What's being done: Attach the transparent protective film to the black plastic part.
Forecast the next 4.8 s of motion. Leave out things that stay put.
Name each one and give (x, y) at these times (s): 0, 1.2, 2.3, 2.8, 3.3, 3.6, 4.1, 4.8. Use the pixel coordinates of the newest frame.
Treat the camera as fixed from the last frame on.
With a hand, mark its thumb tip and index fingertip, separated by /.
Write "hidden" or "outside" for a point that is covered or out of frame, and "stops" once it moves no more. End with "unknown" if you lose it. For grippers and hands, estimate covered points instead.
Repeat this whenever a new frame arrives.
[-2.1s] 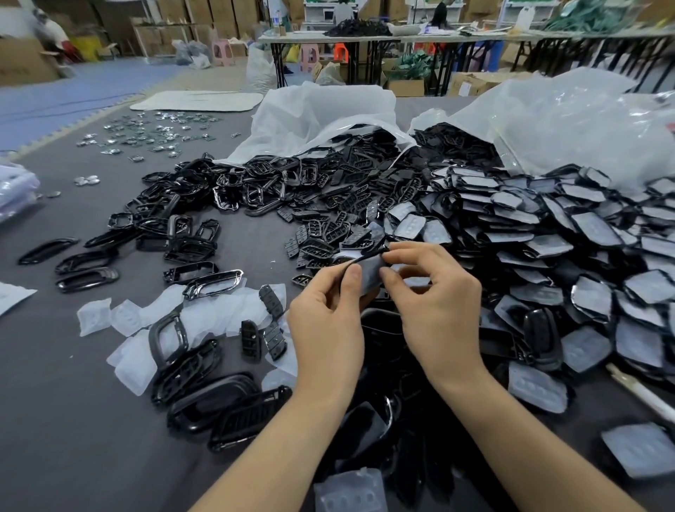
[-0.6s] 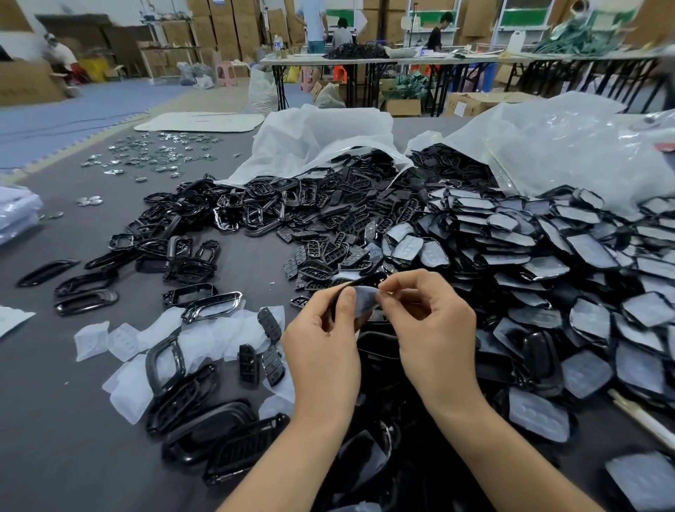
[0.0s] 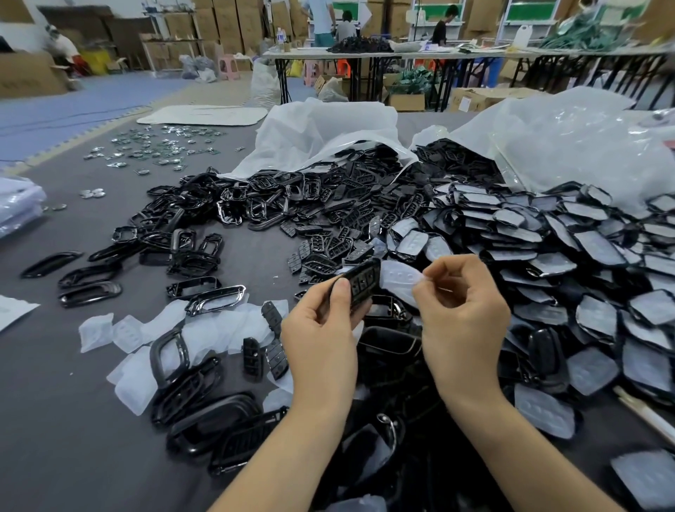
black plastic key fob shell: (359, 283) (373, 285) (384, 289) (388, 298) (385, 301) stops
translucent protective film: (401, 281) (385, 293) (395, 300) (392, 301) stops
left hand: (343, 281)/(360, 282) (389, 286)/(381, 289) (386, 296)/(392, 289) (380, 297)/(389, 294) (376, 289)/(387, 297) (376, 290)/(388, 298) (376, 290)/(389, 298) (374, 289)/(393, 293)
right hand: (416, 280)/(423, 274) (394, 275)/(400, 272) (402, 292)/(398, 279) (401, 294)/(398, 281) (400, 292)/(395, 282) (398, 288)/(395, 284) (397, 288)/(395, 284) (386, 288)/(390, 287)

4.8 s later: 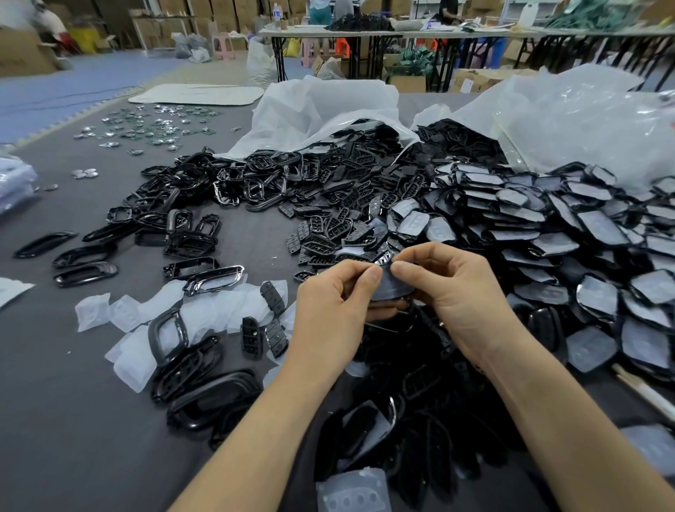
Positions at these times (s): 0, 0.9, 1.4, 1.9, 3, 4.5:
black plastic key fob shell: (388, 282) (385, 279) (398, 278) (394, 269) (380, 261) (411, 264)
left hand: (375, 268)/(394, 272) (369, 270)/(377, 244) (388, 287)/(394, 270) (375, 282)/(380, 271) (360, 249)/(354, 228) (391, 274)/(396, 224)
right hand: (387, 267)/(391, 266) (390, 270)/(394, 267) (401, 276)/(404, 268) (416, 254)/(408, 266) (403, 251)/(393, 250) (436, 228)/(417, 233)

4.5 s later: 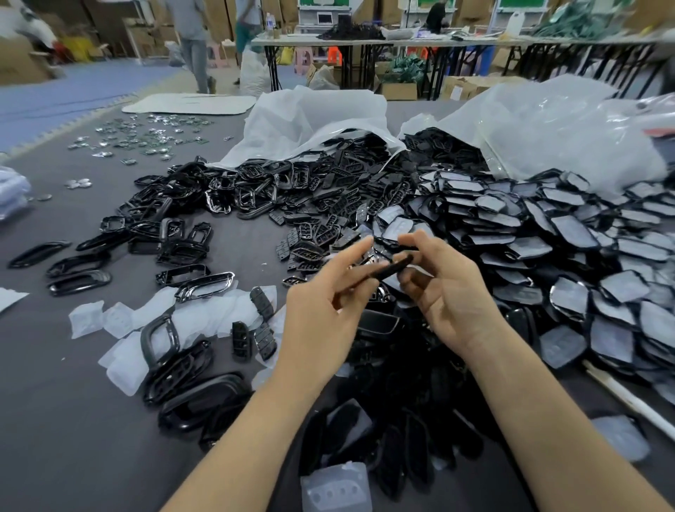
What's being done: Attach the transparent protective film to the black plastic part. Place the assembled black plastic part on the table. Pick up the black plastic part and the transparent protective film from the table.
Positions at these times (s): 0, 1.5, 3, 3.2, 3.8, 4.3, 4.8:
black plastic key fob shell: (391, 268) (589, 284) stops
glossy black plastic frame: (206, 286) (206, 286) hidden hidden (275, 295) (371, 270) (353, 275)
black plastic button insert: hidden hidden (374, 262) (395, 258) (403, 283) (383, 256) (370, 265)
left hand: (372, 278)/(375, 230) (311, 297)/(328, 280) (294, 260)/(304, 242) (249, 301)/(256, 288) (288, 299)/(280, 287) (361, 273)/(377, 255) (351, 279)/(371, 248)
right hand: (414, 233)/(397, 239) (370, 276)/(365, 260) (393, 262)/(390, 262) (397, 271)/(397, 253) (415, 269)/(396, 263) (361, 279)/(366, 287) (366, 275)/(364, 277)

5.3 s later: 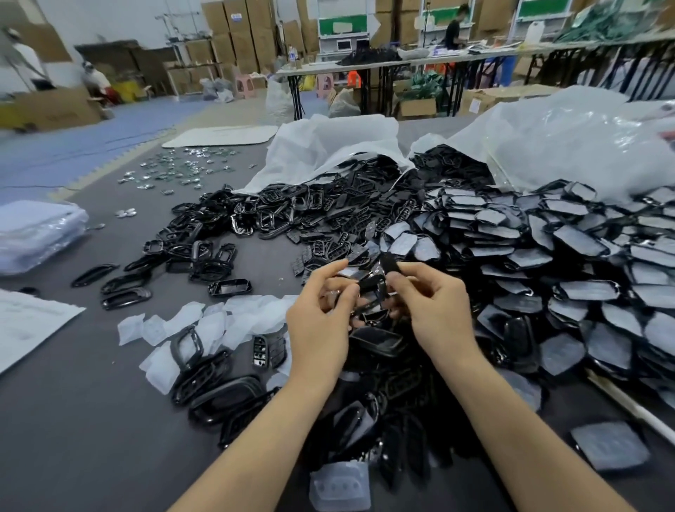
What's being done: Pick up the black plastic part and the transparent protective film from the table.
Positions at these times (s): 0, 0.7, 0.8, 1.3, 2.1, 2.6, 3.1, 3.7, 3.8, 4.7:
glossy black plastic frame: (364, 287) (349, 286) (354, 285) (343, 286) (350, 282) (348, 284) (363, 281) (368, 283) (368, 282) (363, 279)
black plastic button insert: (389, 265) (376, 282) (381, 281) (370, 275) (395, 282) (387, 285) (374, 278) (375, 276) (375, 276) (370, 281)
left hand: (351, 285)/(351, 261) (344, 276)/(357, 262) (355, 282)/(367, 262) (355, 279)/(364, 262) (361, 281)/(365, 255) (354, 277)/(365, 253) (377, 293)/(353, 223) (379, 297)/(352, 223) (380, 298)/(354, 223) (368, 285)/(372, 275)
right hand: (388, 275)/(384, 272) (375, 290)/(370, 272) (381, 286)/(376, 270) (382, 279)/(382, 274) (402, 266)/(397, 262) (398, 273)/(397, 271) (393, 280)/(393, 271) (403, 269)/(390, 260) (404, 271)/(393, 256) (377, 293)/(375, 270)

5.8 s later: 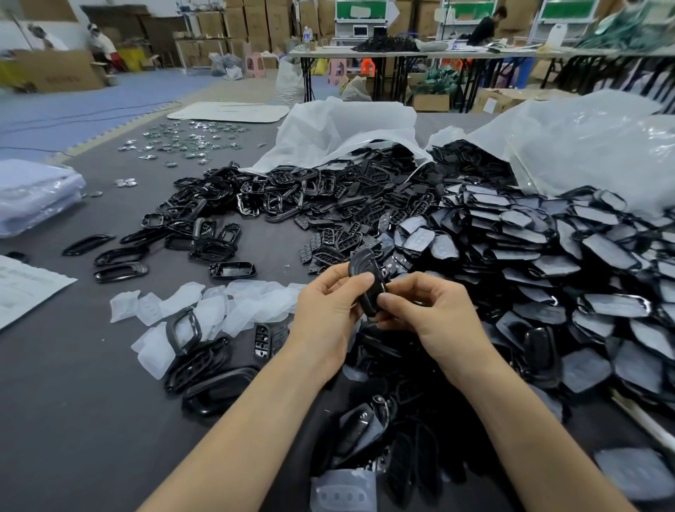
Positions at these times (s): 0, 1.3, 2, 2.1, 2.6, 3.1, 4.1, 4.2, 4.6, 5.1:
glossy black plastic frame: (367, 281) (376, 268) (384, 278) (389, 271) (381, 277) (309, 263) (356, 284) (357, 284) (364, 288) (357, 286)
black plastic button insert: (368, 282) (377, 269) (388, 277) (392, 270) (382, 274) (309, 261) (357, 280) (357, 280) (365, 284) (358, 283)
translucent protective film: hidden hidden hidden hidden hidden (354, 325) (394, 290) (395, 285) (434, 271) (443, 242)
left hand: (374, 277)/(372, 270) (374, 265)/(354, 233) (376, 284)/(388, 264) (379, 282)/(388, 266) (375, 275)/(387, 277) (307, 254)/(322, 249) (356, 278)/(369, 272) (354, 280)/(370, 274) (364, 284)/(367, 267) (358, 280)/(371, 273)
right hand: (375, 299)/(382, 298) (391, 286)/(383, 284) (413, 267)/(400, 270) (416, 265)/(405, 271) (390, 273)/(404, 278) (340, 333)/(345, 325) (395, 279)/(394, 279) (399, 276)/(395, 269) (434, 267)/(430, 252) (424, 256)/(436, 260)

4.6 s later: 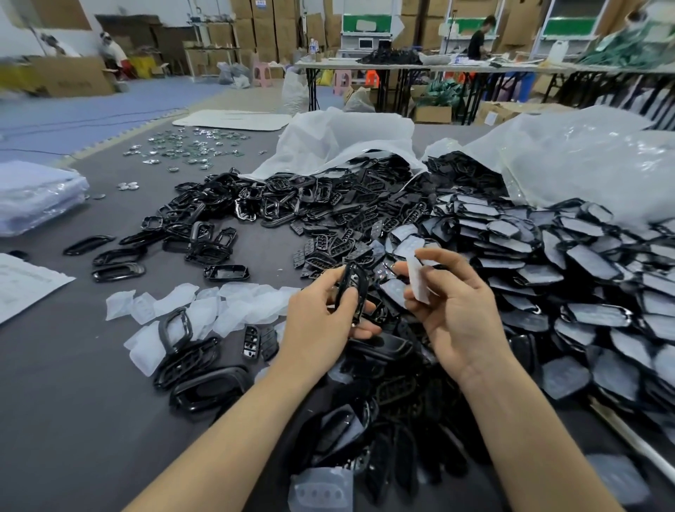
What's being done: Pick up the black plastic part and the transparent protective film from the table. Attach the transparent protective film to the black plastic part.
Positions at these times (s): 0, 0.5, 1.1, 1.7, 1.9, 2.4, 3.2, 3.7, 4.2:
glossy black plastic frame: (351, 292) (344, 290) (348, 292) (347, 287) (347, 281) (369, 287) (382, 285) (388, 304) (388, 298)
translucent protective film: (418, 277) (425, 248) (423, 257) (374, 287) (359, 294) (379, 298) (378, 296) (385, 309) (387, 300)
left hand: (351, 288)/(355, 271) (345, 284)/(358, 277) (348, 284)/(361, 276) (348, 283)/(360, 272) (356, 291)/(359, 270) (378, 296)/(382, 273) (386, 303)/(396, 274) (398, 316)/(414, 287) (393, 308)/(393, 268)
right hand: (418, 273)/(413, 257) (407, 261)/(418, 265) (414, 259)/(423, 249) (382, 278)/(380, 272) (370, 284)/(370, 282) (376, 287)/(381, 286) (382, 278)/(401, 277) (386, 296)/(394, 283) (392, 284)/(402, 275)

